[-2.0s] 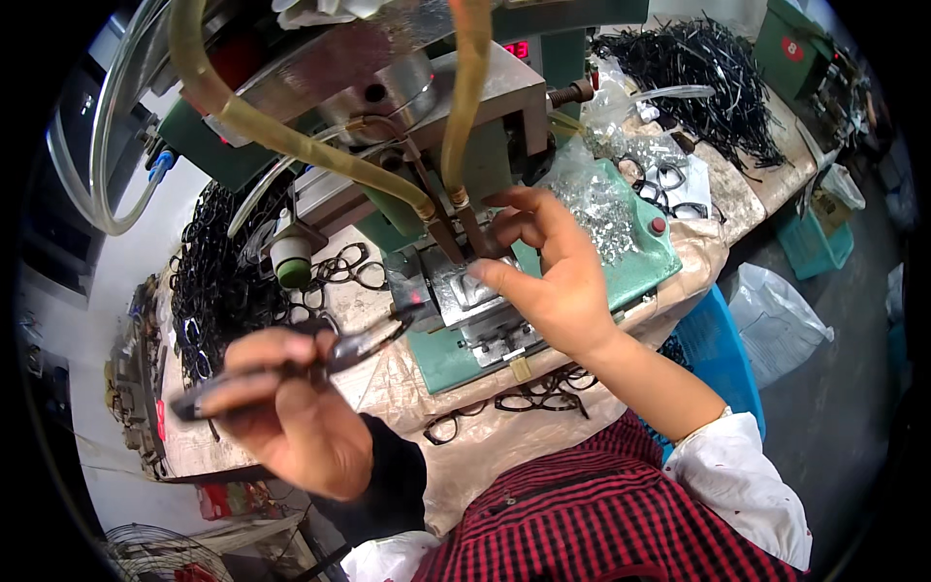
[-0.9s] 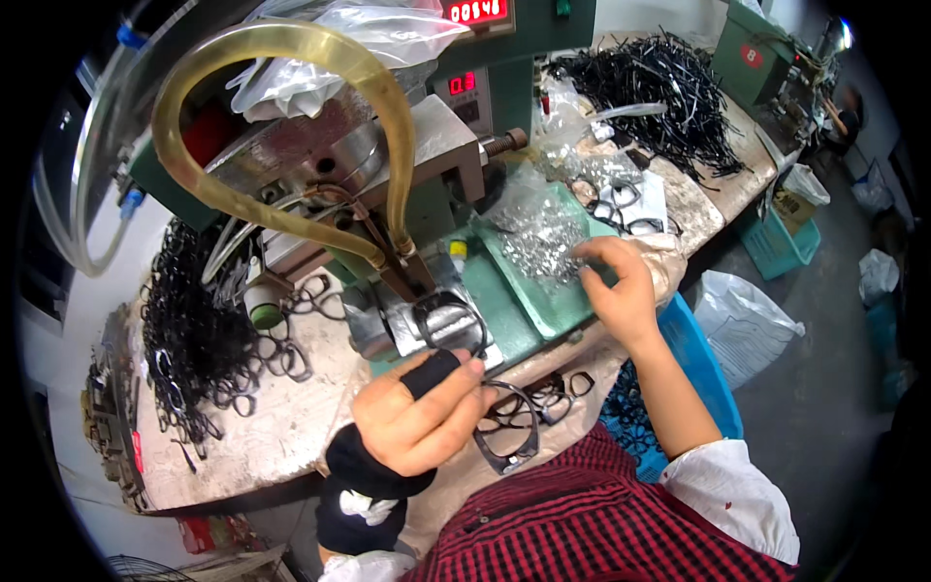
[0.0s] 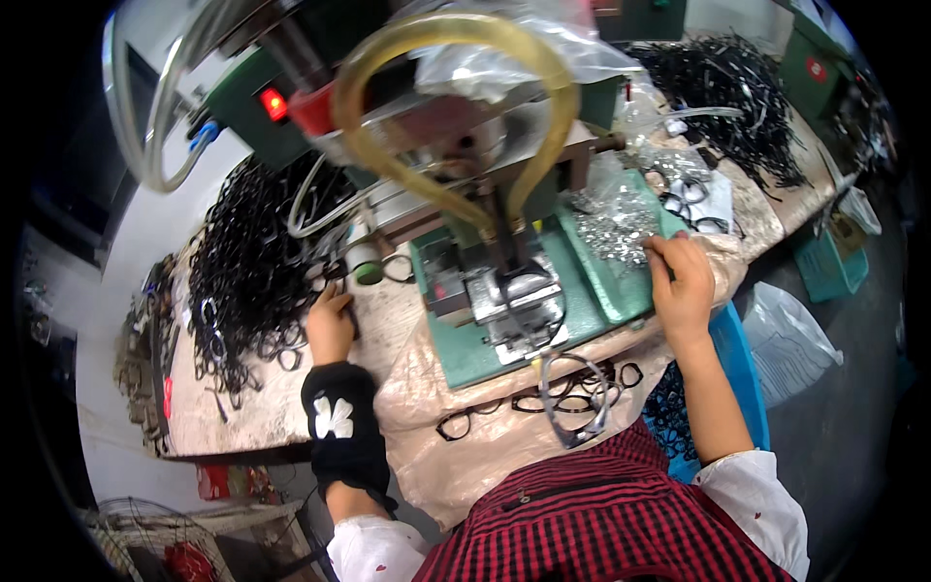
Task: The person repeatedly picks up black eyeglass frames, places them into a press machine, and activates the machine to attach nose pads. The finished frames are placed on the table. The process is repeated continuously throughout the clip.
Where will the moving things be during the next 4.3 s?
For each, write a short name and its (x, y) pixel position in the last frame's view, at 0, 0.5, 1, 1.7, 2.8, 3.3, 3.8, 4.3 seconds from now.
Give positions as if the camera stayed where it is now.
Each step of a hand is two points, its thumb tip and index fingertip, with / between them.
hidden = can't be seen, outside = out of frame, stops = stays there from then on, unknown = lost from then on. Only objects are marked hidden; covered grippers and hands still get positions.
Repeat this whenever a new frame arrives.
black eyeglass frame: (335, 295) (351, 296) (337, 286) (563, 352) (556, 360) (556, 360) (556, 360) hidden
black eyeglass frame: hidden hidden hidden hidden (337, 272) (308, 289) (333, 250) (556, 357)
left hand: (341, 307)/(348, 297) (351, 289)/(349, 292) (330, 314)/(319, 305) (541, 363)/(554, 363) (360, 282)/(354, 274) (315, 327)/(294, 300) (320, 269)/(291, 246) (534, 370)/(537, 371)
right hand: (658, 253)/(657, 246) (565, 254)/(563, 227) (532, 279)/(539, 210) (646, 283)/(646, 274) (658, 259)/(657, 250) (530, 265)/(544, 203) (521, 268)/(544, 210) (625, 273)/(610, 235)

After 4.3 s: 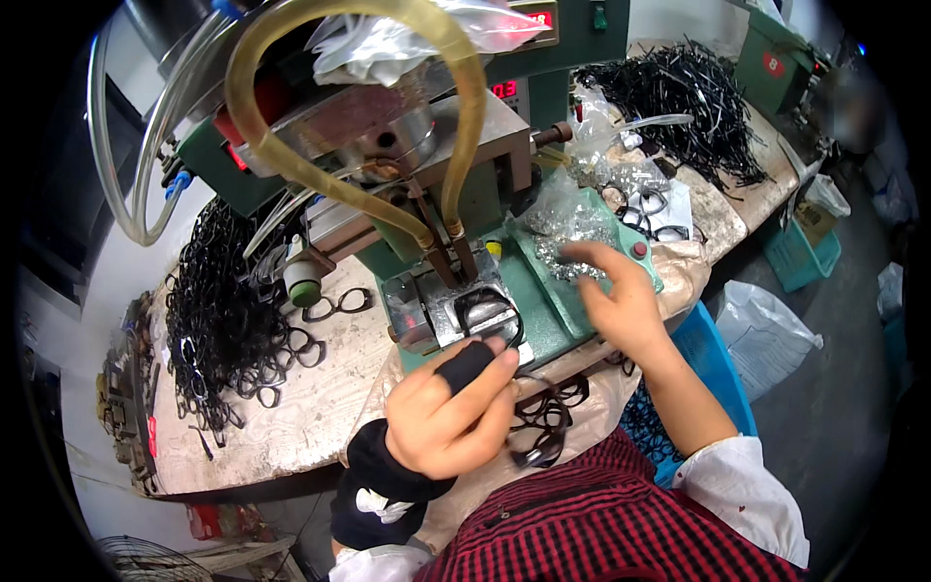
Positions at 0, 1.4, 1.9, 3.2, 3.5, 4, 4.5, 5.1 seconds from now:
black eyeglass frame: hidden (290, 350) (307, 359) (510, 373) (507, 370) (507, 370) (507, 370) hidden
black eyeglass frame: hidden hidden hidden (325, 368) (325, 368) (314, 379) (324, 353) (484, 377)
left hand: (494, 390)/(495, 391) (304, 327)/(282, 333) (308, 349)/(297, 340) (496, 390)/(511, 385) (323, 429)/(299, 410) (315, 363)/(309, 366) (315, 354)/(314, 355) (474, 393)/(471, 383)
right hand: (577, 289)/(559, 254) (613, 272)/(608, 262) (506, 280)/(509, 259) (598, 290)/(596, 280) (593, 287)/(594, 278) (625, 280)/(624, 272) (490, 286)/(493, 232) (551, 297)/(537, 257)

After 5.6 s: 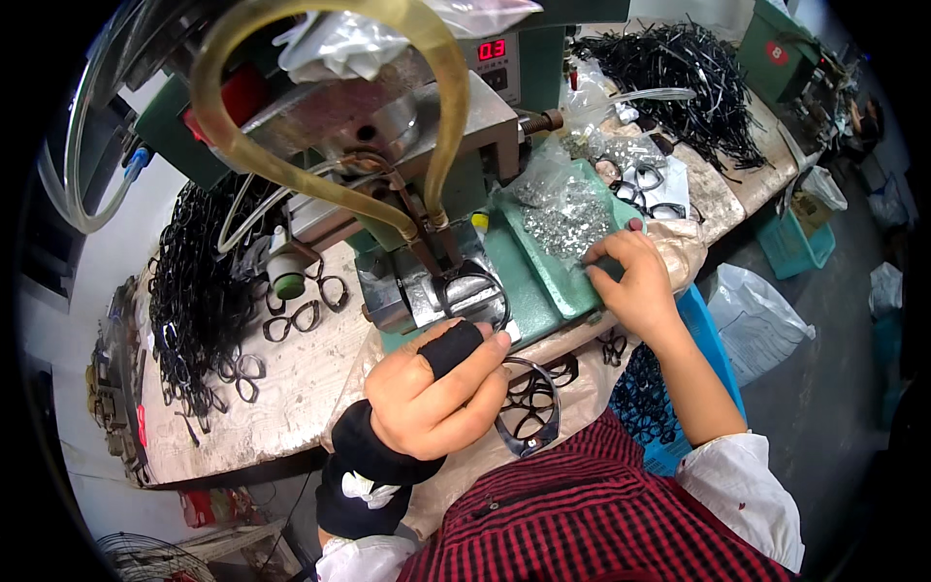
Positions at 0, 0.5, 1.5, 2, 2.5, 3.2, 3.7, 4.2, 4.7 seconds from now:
black eyeglass frame: (291, 320) (291, 320) (295, 336) (460, 383) (496, 362) (485, 359) (485, 359) hidden hidden
black eyeglass frame: (323, 282) (323, 282) (323, 282) (323, 282) (323, 282) (316, 296) (283, 311) (255, 307) (492, 359)
left hand: (484, 369)/(494, 372) (260, 364)/(248, 349) (289, 345)/(284, 342) (446, 393)/(444, 394) (485, 372)/(495, 370) (323, 321)/(329, 305) (273, 299)/(272, 300) (252, 349)/(234, 326) (485, 365)/(501, 373)
right hand: (598, 267)/(596, 256) (595, 246)/(590, 233) (471, 259)/(481, 212) (493, 288)/(477, 208) (603, 273)/(603, 263) (601, 264)/(600, 254) (473, 257)/(468, 211) (459, 290)/(461, 216) (611, 240)/(598, 221)

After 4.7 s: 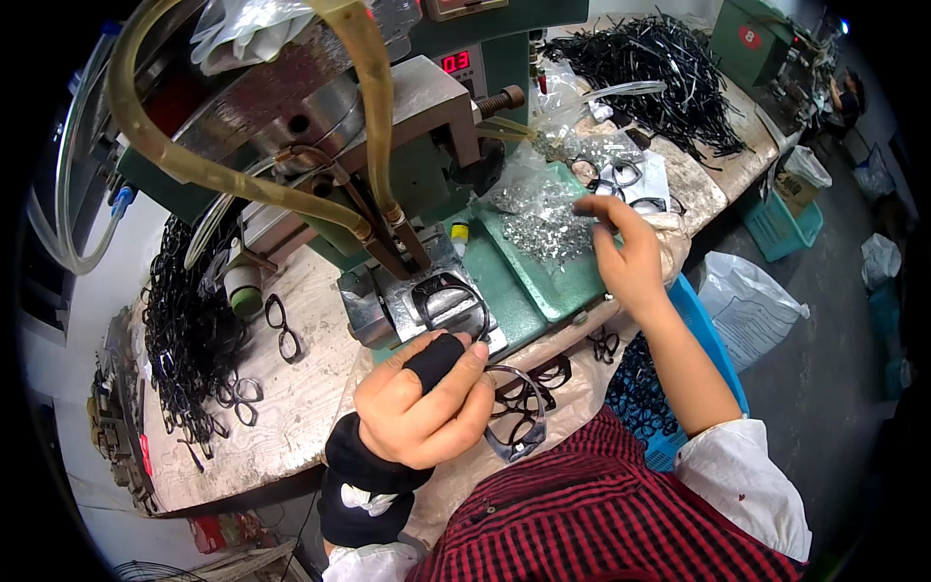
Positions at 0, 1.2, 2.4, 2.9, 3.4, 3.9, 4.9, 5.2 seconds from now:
black eyeglass frame: (483, 364) (508, 359) hidden hidden hidden hidden hidden hidden
black eyeglass frame: (282, 327) (265, 384) (487, 363) (484, 366) (483, 361) (483, 361) hidden hidden
black eyeglass frame: hidden hidden (318, 332) (318, 332) (320, 329) (321, 333) (484, 364) (487, 364)
left hand: (475, 370)/(490, 377) (270, 373)/(264, 383) (475, 376)/(485, 380) (483, 388)/(491, 381) (302, 337)/(299, 319) (309, 332)/(312, 316) (475, 381)/(484, 380) (476, 376)/(481, 380)
right hand: (595, 240)/(581, 221) (608, 267)/(605, 257) (570, 238)/(558, 210) (572, 265)/(576, 261) (559, 239)/(555, 229) (510, 270)/(501, 250) (537, 218)/(539, 165) (586, 263)/(587, 254)

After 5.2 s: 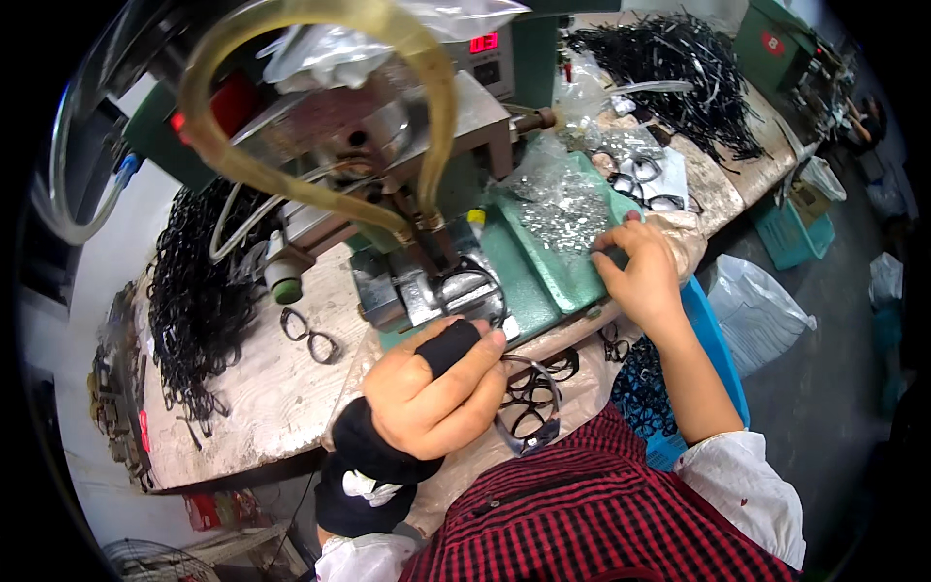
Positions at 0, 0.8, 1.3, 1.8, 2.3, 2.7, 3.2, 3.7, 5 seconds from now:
black eyeglass frame: (308, 335) (312, 342) (316, 321) (253, 293) (254, 285) (254, 290) (490, 362) (499, 349) (491, 359)
left hand: (488, 365)/(494, 370) (309, 322)/(295, 333) (303, 313)/(302, 317) (228, 331)/(216, 307) (229, 321)/(212, 296) (233, 314)/(213, 296) (472, 385)/(465, 393) (490, 360)/(504, 364) (302, 290)/(298, 270)
right hand: (604, 255)/(605, 246) (613, 252)/(613, 244) (472, 247)/(473, 198) (447, 262)/(454, 196) (447, 274)/(462, 210) (445, 272)/(463, 205) (533, 266)/(516, 215) (611, 259)/(611, 246) (608, 250)/(609, 242)

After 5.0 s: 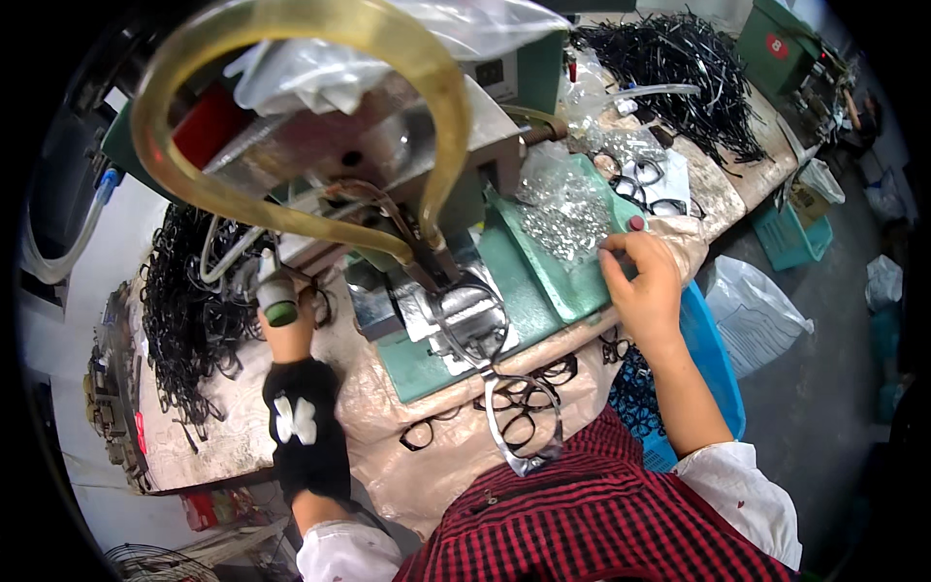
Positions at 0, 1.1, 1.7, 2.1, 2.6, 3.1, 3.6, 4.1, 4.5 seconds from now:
black eyeglass frame: (303, 298) (257, 406) (213, 302) (507, 384) (493, 370) (493, 371) (493, 371) (493, 371) hidden
black eyeglass frame: hidden hidden hidden (298, 392) (298, 392) (298, 392) (287, 413) (276, 397) (406, 411)
left hand: (293, 296)/(289, 276) (278, 413)/(244, 392) (215, 320)/(191, 291) (476, 364)/(512, 370) (468, 345)/(507, 350) (250, 434)/(244, 423) (292, 409)/(284, 396) (275, 414)/(265, 402) (416, 447)/(388, 417)
right hand: (606, 258)/(608, 249) (472, 255)/(464, 242) (453, 288)/(476, 198) (608, 262)/(597, 233) (602, 265)/(600, 253) (589, 257)/(590, 246) (610, 263)/(611, 248) (548, 244)/(543, 230) (450, 285)/(463, 209)

